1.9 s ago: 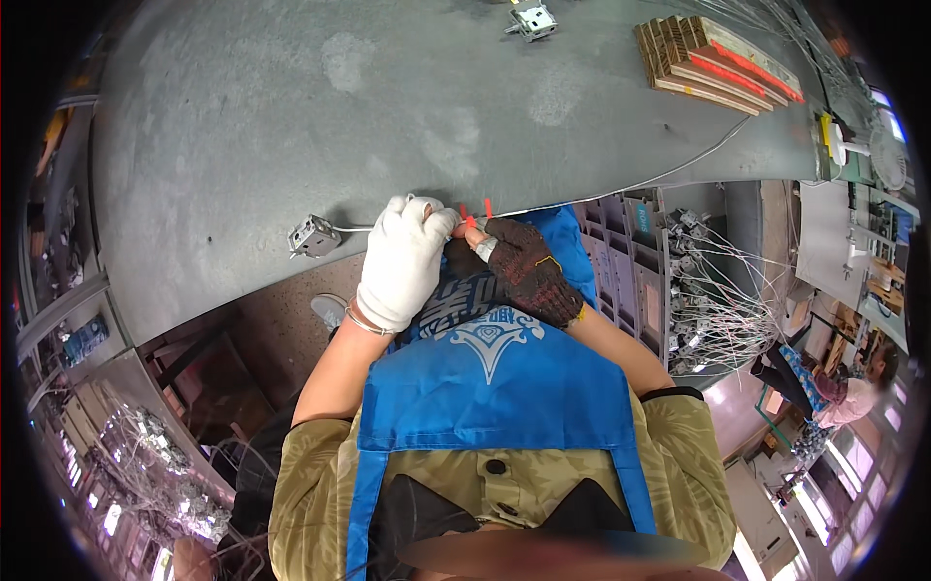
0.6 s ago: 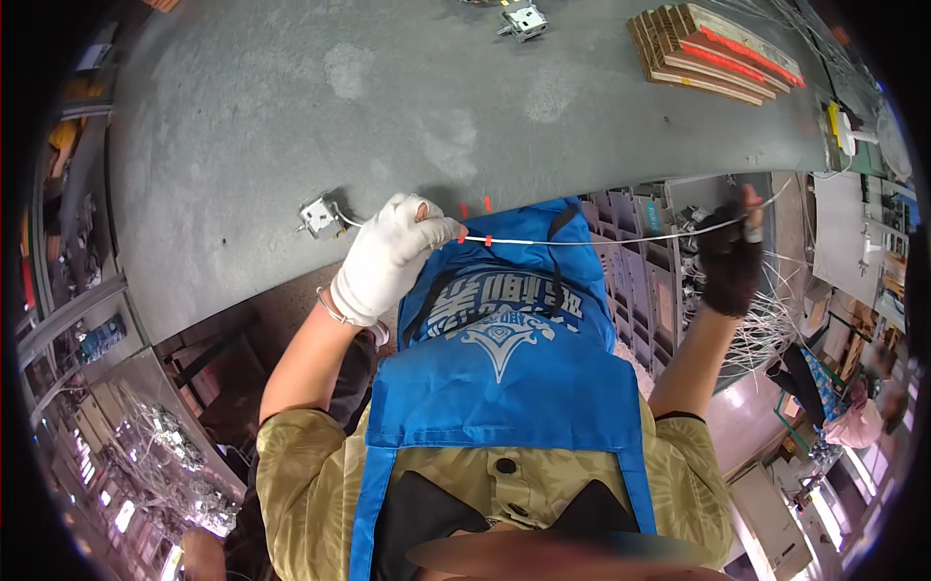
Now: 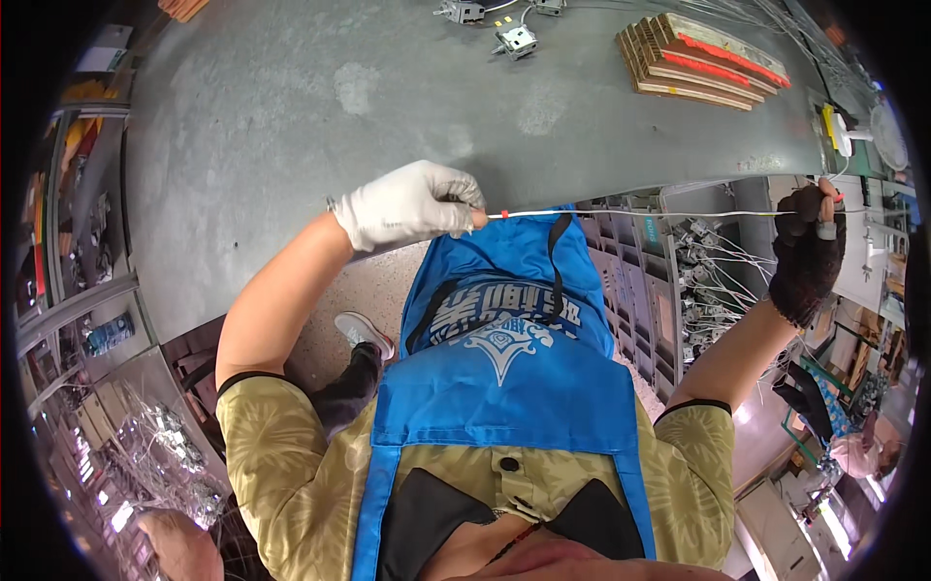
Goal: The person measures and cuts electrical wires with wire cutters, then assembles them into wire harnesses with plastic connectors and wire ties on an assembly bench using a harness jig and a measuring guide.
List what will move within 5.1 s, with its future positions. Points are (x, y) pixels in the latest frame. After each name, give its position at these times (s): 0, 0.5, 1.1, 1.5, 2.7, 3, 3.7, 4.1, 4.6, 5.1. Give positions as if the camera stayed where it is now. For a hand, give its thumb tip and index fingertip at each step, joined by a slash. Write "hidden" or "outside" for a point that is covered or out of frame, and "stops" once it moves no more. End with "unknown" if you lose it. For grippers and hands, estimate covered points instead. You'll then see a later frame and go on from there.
metal thermostat with long wire: (596, 212) (623, 187) (665, 157) (697, 199) hidden hidden hidden hidden hidden hidden
metal thermostat with long wire: hidden hidden hidden hidden hidden hidden outside (426, 58) (525, 69) (623, 176)
left hand: (476, 219)/(483, 214) (486, 200)/(507, 190) (514, 166)/(535, 159) (488, 182)/(525, 169) (592, 210)/(614, 194) (533, 59)/(547, 44) (569, 24)/(568, 26) (318, 229)/(321, 226) (210, 241)/(208, 237) (440, 188)/(436, 180)
right hand: (828, 204)/(816, 177) (827, 191)/(817, 162) (877, 245)/(865, 214) (862, 235)/(850, 222) (809, 272)/(804, 266) (757, 249)/(747, 245) (735, 203)/(727, 190) (603, 6)/(550, 13) (705, 1)/outside (740, 154)/(751, 153)

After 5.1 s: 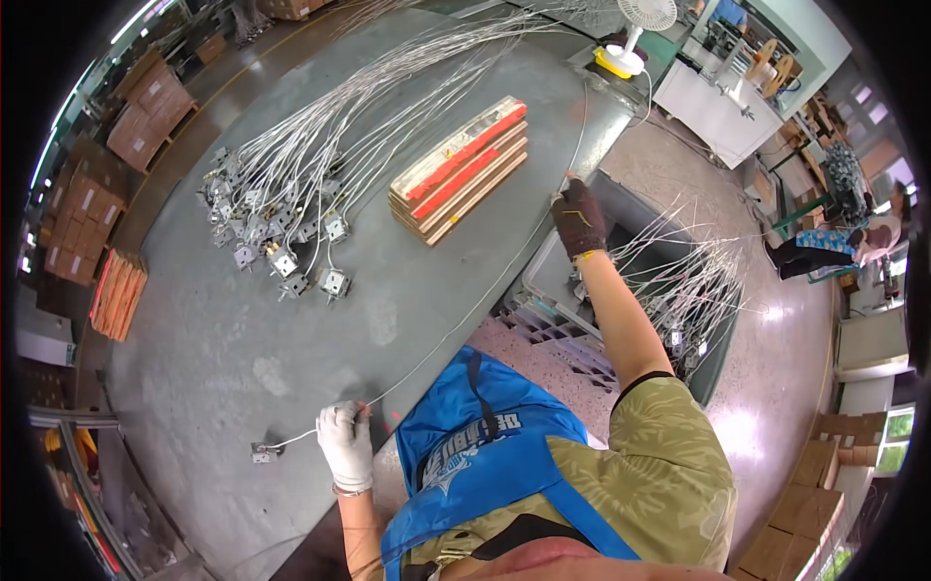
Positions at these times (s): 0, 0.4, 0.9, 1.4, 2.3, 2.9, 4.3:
metal thermostat with long wire: (473, 309) (458, 293) (470, 299) (452, 335) (495, 287) (494, 288) (455, 359)
left hand: (365, 410)/(357, 409) (362, 402)/(355, 399) (381, 406)/(376, 403) (380, 430)/(374, 426) (377, 445)/(373, 441) (372, 448)/(368, 445) (390, 439)/(380, 437)
right hand: (552, 191)/(560, 179) (551, 183)/(566, 181) (555, 173)/(571, 170) (564, 161)/(579, 160) (576, 153)/(587, 155) (584, 151)/(595, 146) (462, 388)/(464, 397)

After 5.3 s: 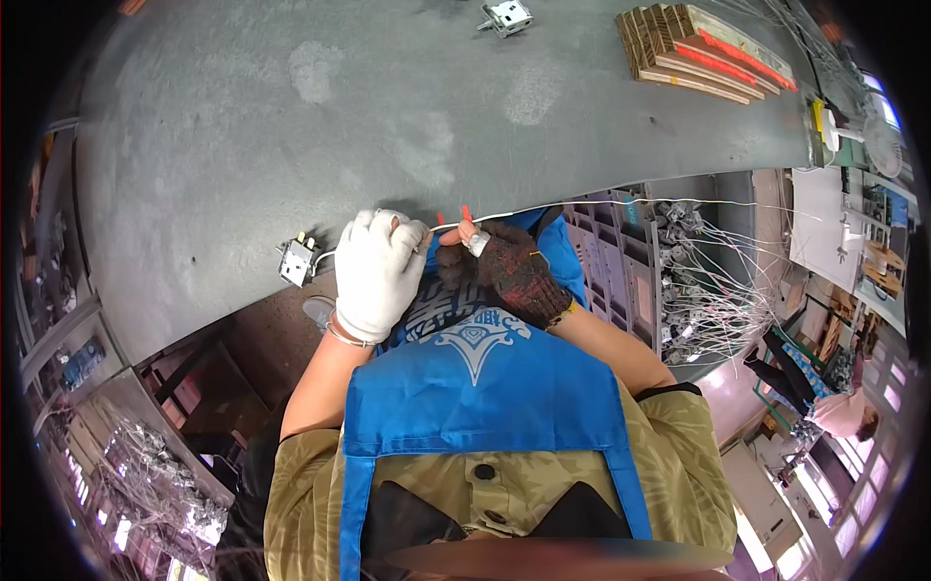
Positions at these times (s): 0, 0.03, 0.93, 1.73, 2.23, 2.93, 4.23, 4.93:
metal thermostat with long wire: (575, 202) (574, 202) (602, 201) (622, 203) (566, 205) (560, 204) (633, 146) (665, 128)
small strip of red tape: hidden hidden hidden hidden (486, 249) (453, 227) (836, 183) (851, 185)
left hand: (424, 238)/(420, 230) (424, 238)/(420, 230) (408, 234)/(406, 226) (403, 236)/(401, 230) (422, 234)/(418, 229) (418, 240)/(432, 221) (451, 179)/(453, 188) (475, 165)/(496, 137)
right hand: (464, 224)/(441, 240) (464, 224)/(441, 241) (703, 122)/(679, 121) (747, 74)/(741, 84) (488, 256)/(479, 264) (461, 230)/(445, 245) (827, 191)/(815, 157) (843, 192)/(830, 152)

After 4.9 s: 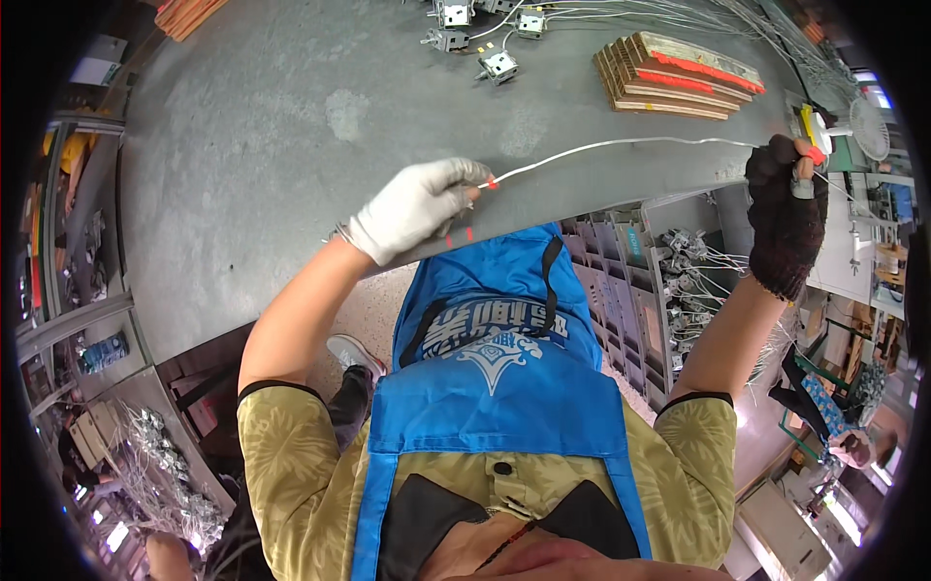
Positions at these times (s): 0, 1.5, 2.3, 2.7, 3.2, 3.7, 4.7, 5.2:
metal thermostat with long wire: (626, 141) (667, 161) hidden hidden hidden hidden hidden hidden
metal thermostat with long wire: hidden hidden hidden hidden (529, 40) (464, 130) (684, 214) (638, 184)
small strip of red tape: (815, 154) (826, 196) (754, 231) (730, 242) (700, 203) (590, 86) (809, 202) (742, 178)
left hand: (474, 190)/(491, 168) (498, 174)/(503, 168) (522, 167)/(525, 159) (503, 32)/(501, 19) (467, 94)/(459, 91) (226, 292)/(238, 280) (387, 249)/(404, 243) (436, 214)/(434, 206)
right hand: (808, 163)/(790, 130) (832, 217)/(821, 184) (746, 287)/(741, 291) (731, 242)/(722, 237) (696, 206)/(688, 201) (610, 83)/(577, 87) (815, 211)/(807, 201) (721, 163)/(719, 165)

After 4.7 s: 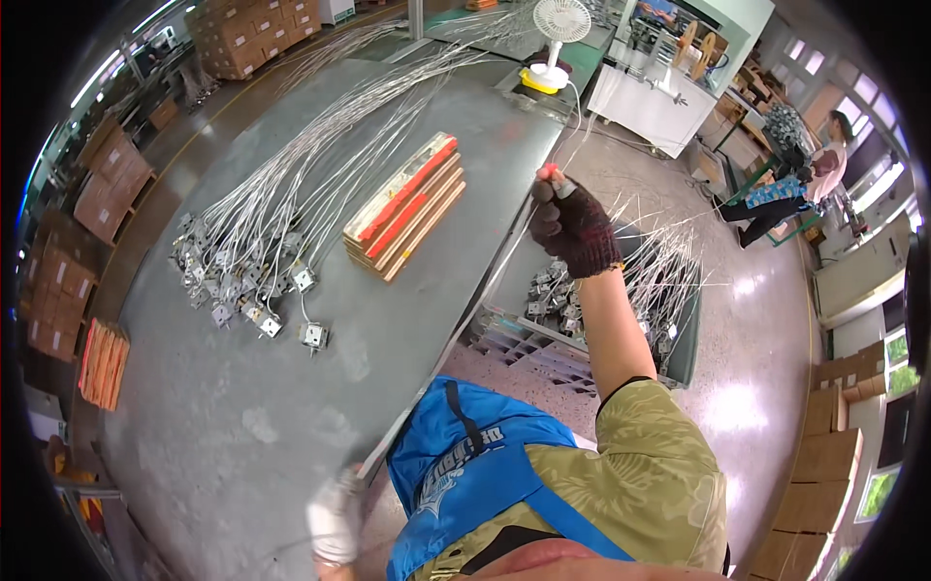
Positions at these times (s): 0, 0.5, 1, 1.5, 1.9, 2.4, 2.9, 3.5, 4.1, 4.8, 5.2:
metal thermostat with long wire: (473, 308) (450, 307) (433, 301) (445, 294) (436, 272) (451, 284) (452, 296) (445, 362) (449, 370) (419, 390) (420, 392)
small strip of red tape: (548, 170) (515, 205) hidden hidden hidden hidden hidden hidden hidden (405, 439) (399, 437)
left hand: (351, 487)/(356, 476) (360, 445)/(352, 443) (342, 432)/(335, 431) (357, 420)/(350, 417) (341, 409)/(335, 410) (364, 420)/(357, 416) (366, 433)/(358, 430) (378, 465)/(370, 462) (381, 471)/(374, 467) (382, 467)/(375, 462) (383, 470)/(380, 462)
right hand: (559, 168)/(547, 171) (491, 218)/(494, 218) (486, 213)/(501, 206) (504, 182)/(519, 179) (509, 171)/(526, 168) (514, 168)/(528, 165) (515, 165)/(529, 165) (537, 156)/(538, 149) (540, 154)/(539, 144) (408, 444)/(409, 455) (399, 439)/(401, 451)

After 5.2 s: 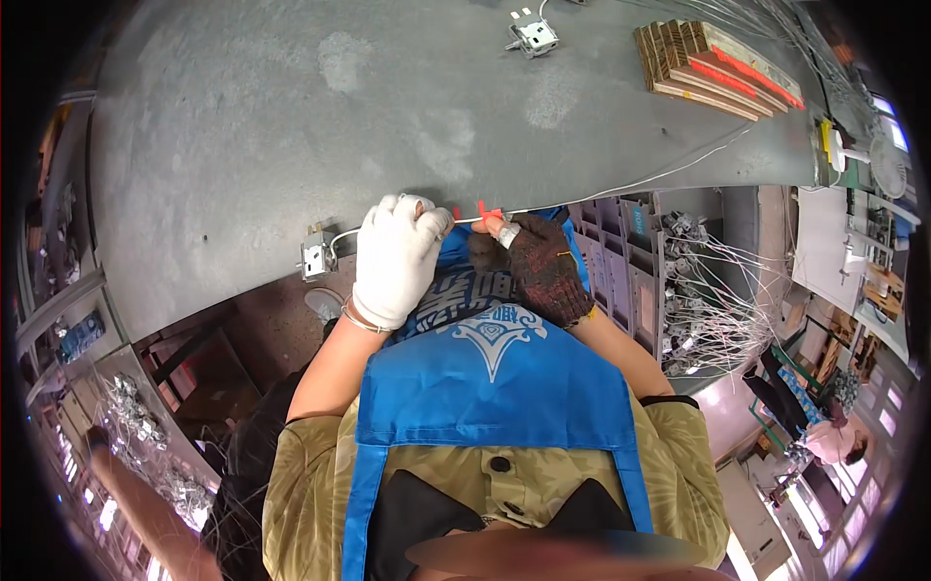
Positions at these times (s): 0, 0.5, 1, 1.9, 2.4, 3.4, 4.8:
metal thermostat with long wire: (567, 202) (568, 205) (568, 209) (556, 223) (619, 226) (715, 258) (723, 247)
small strip of red tape: (493, 215) (493, 216) (464, 225) (621, 193) (798, 229) hidden (784, 265)
left hand: (436, 229)/(443, 219) (436, 230)/(445, 220) (437, 233)/(444, 219) (430, 231)/(446, 219) (467, 218)/(470, 212) (557, 255)/(595, 247) (611, 239)/(617, 224)
right hand: (493, 219)/(476, 229) (485, 226)/(487, 231) (466, 246)/(464, 234) (635, 215)/(607, 190) (791, 239)/(783, 213) (869, 279)/(863, 242) (792, 282)/(783, 264)

